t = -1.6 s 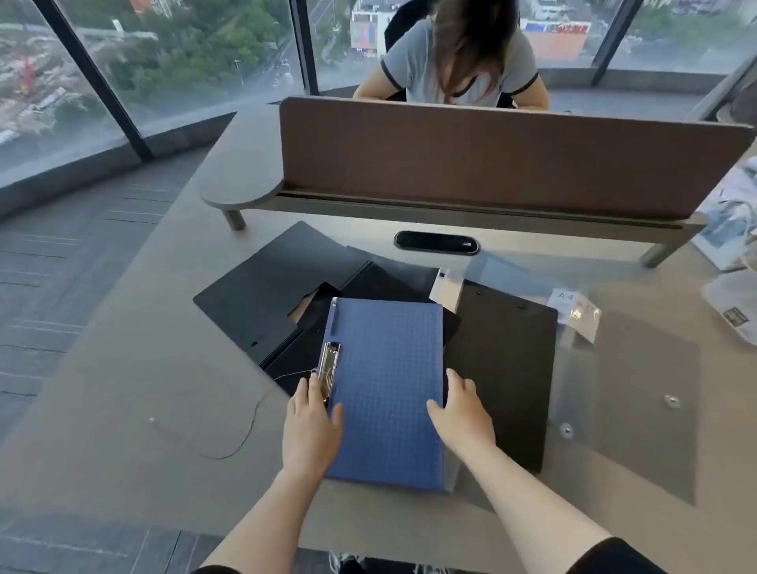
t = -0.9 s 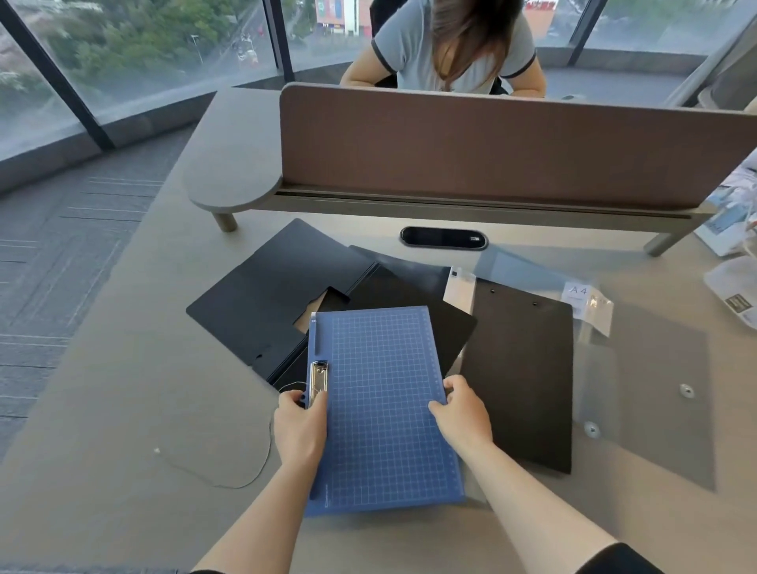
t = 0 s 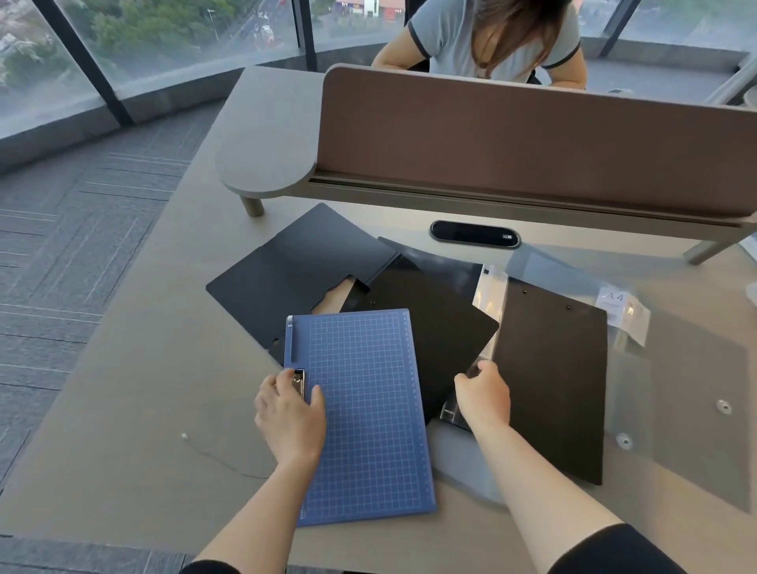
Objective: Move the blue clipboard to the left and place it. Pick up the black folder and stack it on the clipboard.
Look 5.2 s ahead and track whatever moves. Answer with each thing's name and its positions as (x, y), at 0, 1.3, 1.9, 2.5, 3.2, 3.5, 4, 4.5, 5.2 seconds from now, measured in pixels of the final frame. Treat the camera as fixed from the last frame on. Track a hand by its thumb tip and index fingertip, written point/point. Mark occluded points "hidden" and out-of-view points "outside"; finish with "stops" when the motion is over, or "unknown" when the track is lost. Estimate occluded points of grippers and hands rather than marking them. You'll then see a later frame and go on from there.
blue clipboard: (355, 414) (375, 406) (362, 416) (404, 438) stops
plain black folder: (361, 296) (385, 293) (454, 321) (567, 339) (668, 346) (661, 324) (572, 332) (483, 351) (357, 418)
left hand: (314, 388)/(291, 377) (421, 387)/(403, 347) (398, 390)/(382, 346) (480, 357)/(451, 317) (568, 301)/(515, 262) (566, 272)/(524, 242) (498, 292)/(490, 272) (425, 330)/(429, 305) (286, 399)/(277, 392)
right hand: (464, 376)/(474, 368) (482, 354)/(488, 356) (568, 351)/(570, 337) (703, 325)/(691, 321) outside outside (721, 250)/(687, 243) (563, 295)/(561, 277) (420, 365)/(414, 345)

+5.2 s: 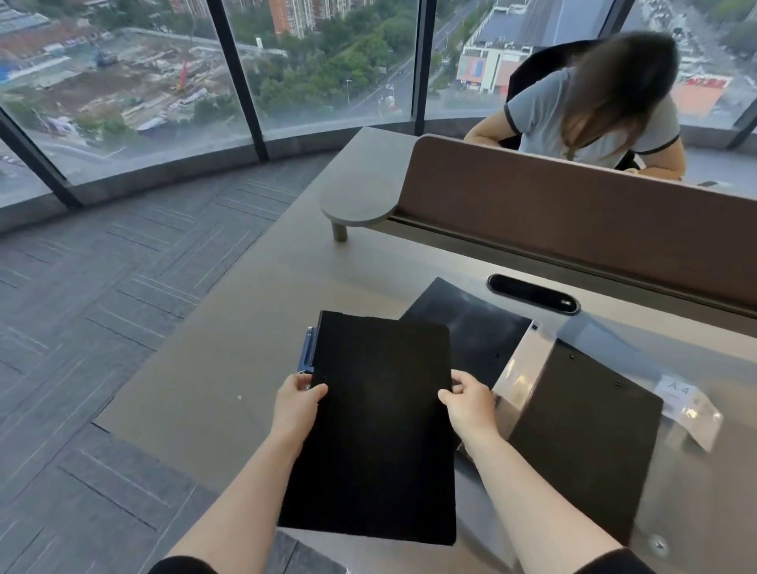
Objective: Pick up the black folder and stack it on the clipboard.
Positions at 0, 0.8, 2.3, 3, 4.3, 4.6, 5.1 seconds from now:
plain black folder: (376, 420) (353, 416) (328, 389) stops
black folder with gray label spine: (532, 396) (532, 396) (506, 404) (516, 407) (590, 317) (539, 337) (465, 355)
left hand: (323, 386)/(318, 380) (295, 383)/(295, 380) (509, 425)/(490, 380) (513, 426)/(487, 381) (527, 324)/(520, 309) (481, 339)/(485, 330) (416, 359)/(418, 349)
right hand: (443, 392)/(443, 373) (411, 388)/(419, 369) (615, 479)/(645, 479) (653, 471)/(645, 476) (721, 355)/(710, 325) (652, 354)/(638, 338) (543, 364)/(562, 345)

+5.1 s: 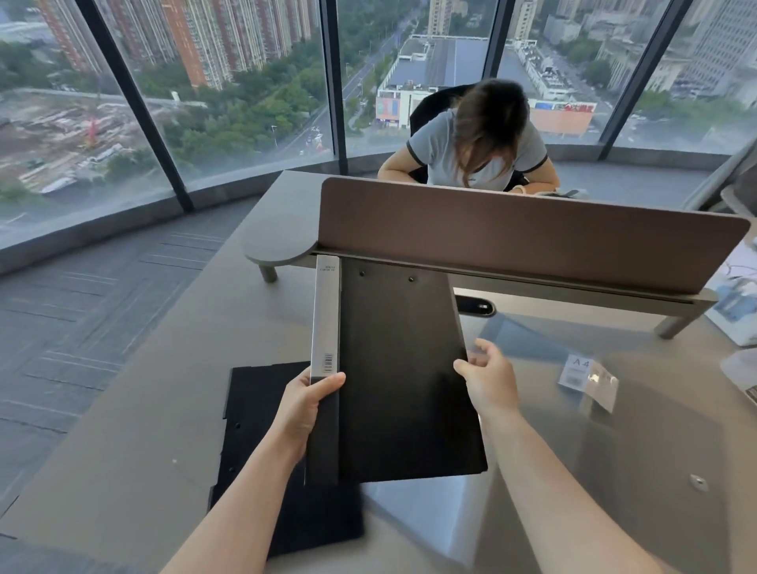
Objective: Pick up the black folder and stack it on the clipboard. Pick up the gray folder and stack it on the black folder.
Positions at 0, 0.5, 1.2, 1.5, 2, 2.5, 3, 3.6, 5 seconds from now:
black folder with gray label spine: (393, 369) (335, 414) (287, 443) (285, 448) (285, 448) (277, 444) stops
translucent gray folder: (444, 509) (444, 509) (444, 509) (444, 509) (444, 509) (444, 509) (444, 509) (481, 449) (508, 411)
left hand: (344, 381)/(346, 372) (289, 422)/(282, 406) (240, 460)/(238, 445) (238, 462)/(232, 448) (236, 459)/(205, 434) (341, 413)/(336, 391) (465, 440)/(446, 405) (479, 446)/(455, 406) (500, 377)/(489, 342)
right hand: (457, 363)/(472, 343) (399, 404)/(394, 394) (351, 430)/(350, 423) (345, 434)/(348, 426) (341, 432)/(353, 419) (459, 412)/(457, 398) (521, 423)/(529, 398) (495, 397)/(500, 374) (496, 309)/(496, 308)

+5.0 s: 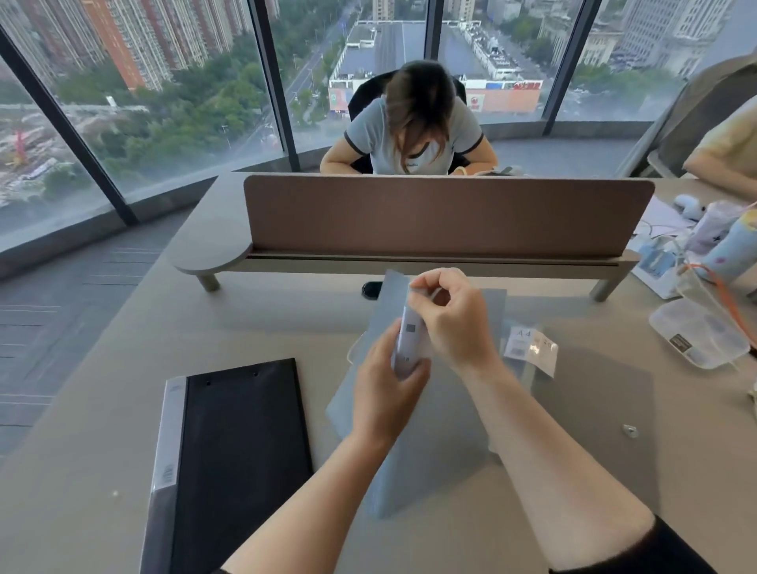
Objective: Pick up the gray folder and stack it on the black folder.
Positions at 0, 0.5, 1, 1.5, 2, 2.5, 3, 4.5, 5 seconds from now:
translucent gray folder: (408, 396) (383, 357) (373, 379) (346, 422) (347, 454) (351, 463) stops
left hand: (425, 361)/(415, 326) (362, 309)/(365, 303) (312, 325)/(314, 313) (290, 369)/(291, 364) (305, 410)/(297, 397) (306, 427)/(294, 398) (363, 453)/(356, 406) stops
right hand: (414, 293)/(412, 292) (427, 278)/(432, 250) (426, 324)/(422, 325) (401, 406)/(403, 402) (402, 442)/(401, 441) (402, 442)/(411, 446) (414, 448)/(425, 450) (418, 436)/(417, 446) (396, 419)/(403, 423)

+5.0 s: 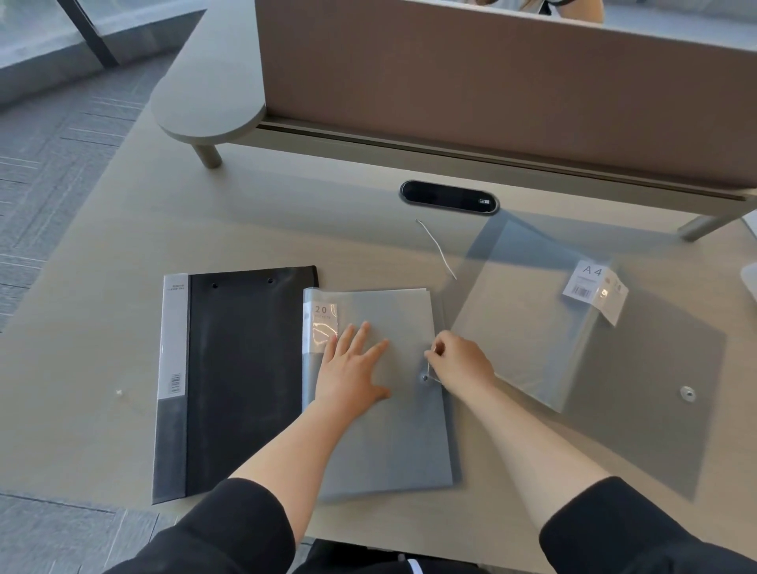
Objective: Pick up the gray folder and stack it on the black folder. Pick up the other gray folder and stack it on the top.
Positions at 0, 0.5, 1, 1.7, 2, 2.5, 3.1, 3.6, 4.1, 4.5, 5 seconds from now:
translucent gray folder: (378, 391) (375, 361) stops
translucent gray folder: (582, 349) (582, 349) (582, 349) (582, 349) (582, 349) (564, 346) (578, 341) (608, 333) (575, 317) (519, 291) (431, 342)
left hand: (390, 386)/(386, 333) (338, 360)/(291, 329) (368, 354)/(357, 324) (560, 350)/(540, 318) (610, 342)/(575, 294) (601, 336)/(572, 288) (616, 330)/(578, 279) (636, 330)/(628, 301) (587, 288)/(587, 298) (515, 243)/(515, 233) (394, 292)/(394, 283)
right hand: (431, 351)/(438, 357) (460, 362)/(454, 375) (462, 358)/(450, 359) (614, 345)/(610, 328) (635, 307)/(636, 283) (619, 281)/(623, 261) (644, 247)/(643, 247) (691, 249)/(706, 241) (652, 257)/(686, 216) (593, 276)/(595, 262) (505, 329)/(511, 331)

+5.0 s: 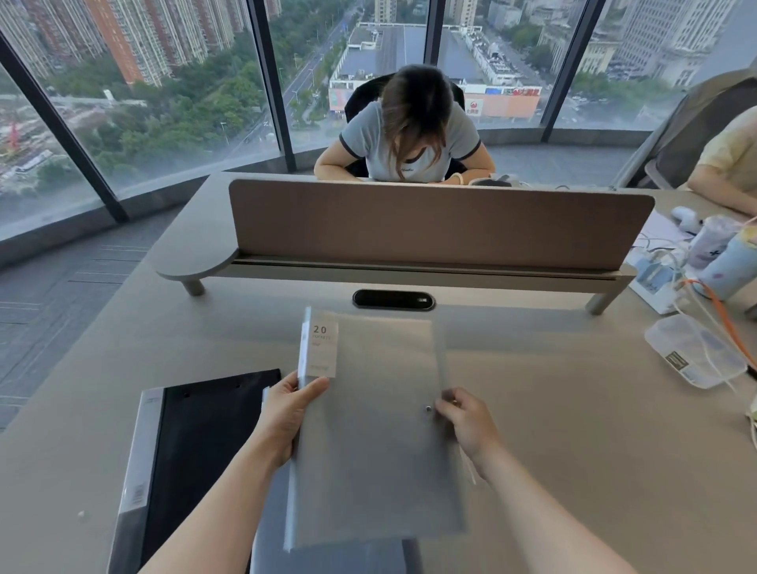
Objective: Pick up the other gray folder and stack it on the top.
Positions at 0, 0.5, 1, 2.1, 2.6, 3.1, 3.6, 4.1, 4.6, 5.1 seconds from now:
translucent gray folder: (337, 559) (337, 559) (337, 559) (337, 559) (337, 559) (337, 559) (337, 559) (337, 559) (274, 494) (228, 484)
translucent gray folder: (374, 426) (347, 480) (344, 492) (347, 487) (343, 488) (343, 489) (343, 490) (341, 486) (331, 484) (310, 470)
left hand: (330, 382)/(332, 375) (306, 436)/(297, 447) (315, 462)/(288, 419) (360, 480)/(350, 431) (362, 480)/(349, 432) (359, 483)/(349, 431) (357, 481)/(342, 432) (285, 466)/(232, 455) (288, 464)/(269, 479) (257, 457)/(238, 457)
right hand: (435, 406)/(437, 406) (404, 455)/(412, 466) (398, 460)/(417, 475) (390, 449)/(395, 451) (383, 478)/(378, 476) (409, 455)/(411, 466) (392, 442)/(400, 444) (407, 461)/(408, 473) (396, 466)/(394, 472) (373, 453)/(376, 455)

